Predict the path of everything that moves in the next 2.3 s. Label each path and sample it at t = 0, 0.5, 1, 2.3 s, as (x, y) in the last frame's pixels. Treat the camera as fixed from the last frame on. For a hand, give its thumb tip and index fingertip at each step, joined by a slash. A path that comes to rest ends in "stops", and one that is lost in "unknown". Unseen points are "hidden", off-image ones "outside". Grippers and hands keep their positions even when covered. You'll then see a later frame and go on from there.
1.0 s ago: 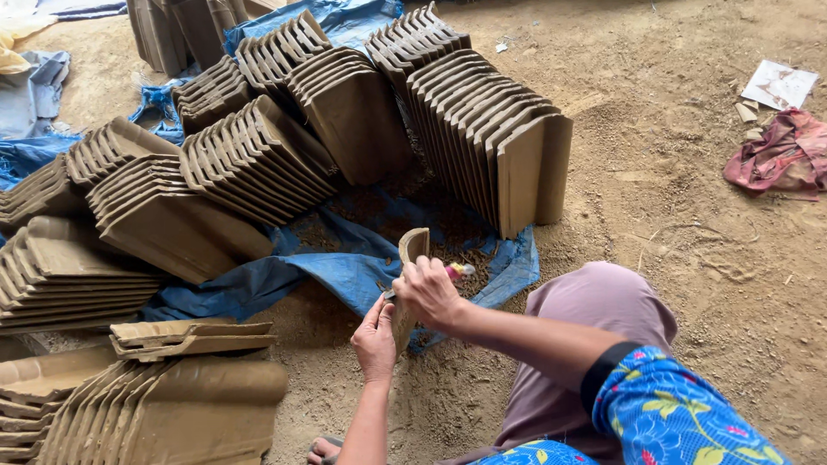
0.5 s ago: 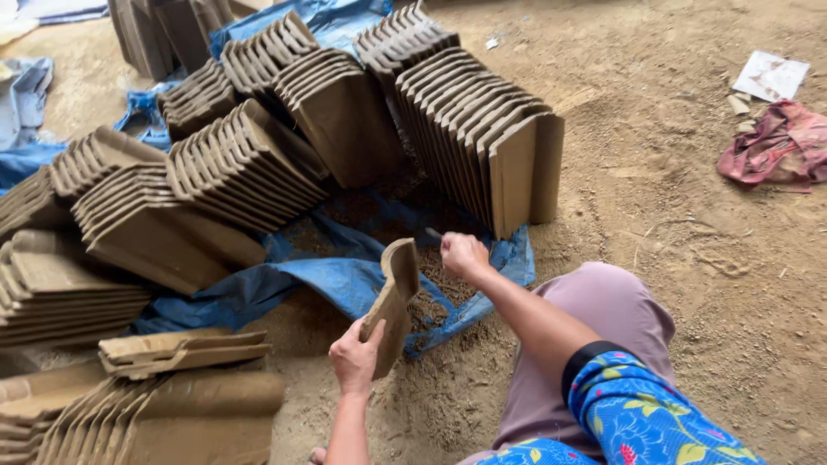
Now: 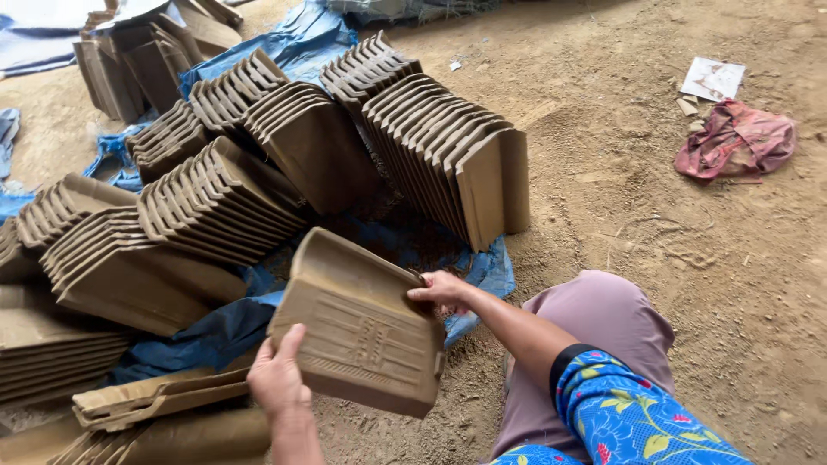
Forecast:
brown clay roof tile: (362, 323) (463, 303) (508, 246) (494, 210)
small trimming knife with pink handle: (435, 291) (532, 242) (566, 192) (529, 147)
left hand: (300, 328)/(288, 325) (407, 332)/(408, 331) (480, 269)/(478, 273) (468, 192)/(460, 204)
right hand: (409, 298)/(427, 293) (508, 249)/(511, 248) (561, 198)/(565, 200) (530, 146)/(529, 146)

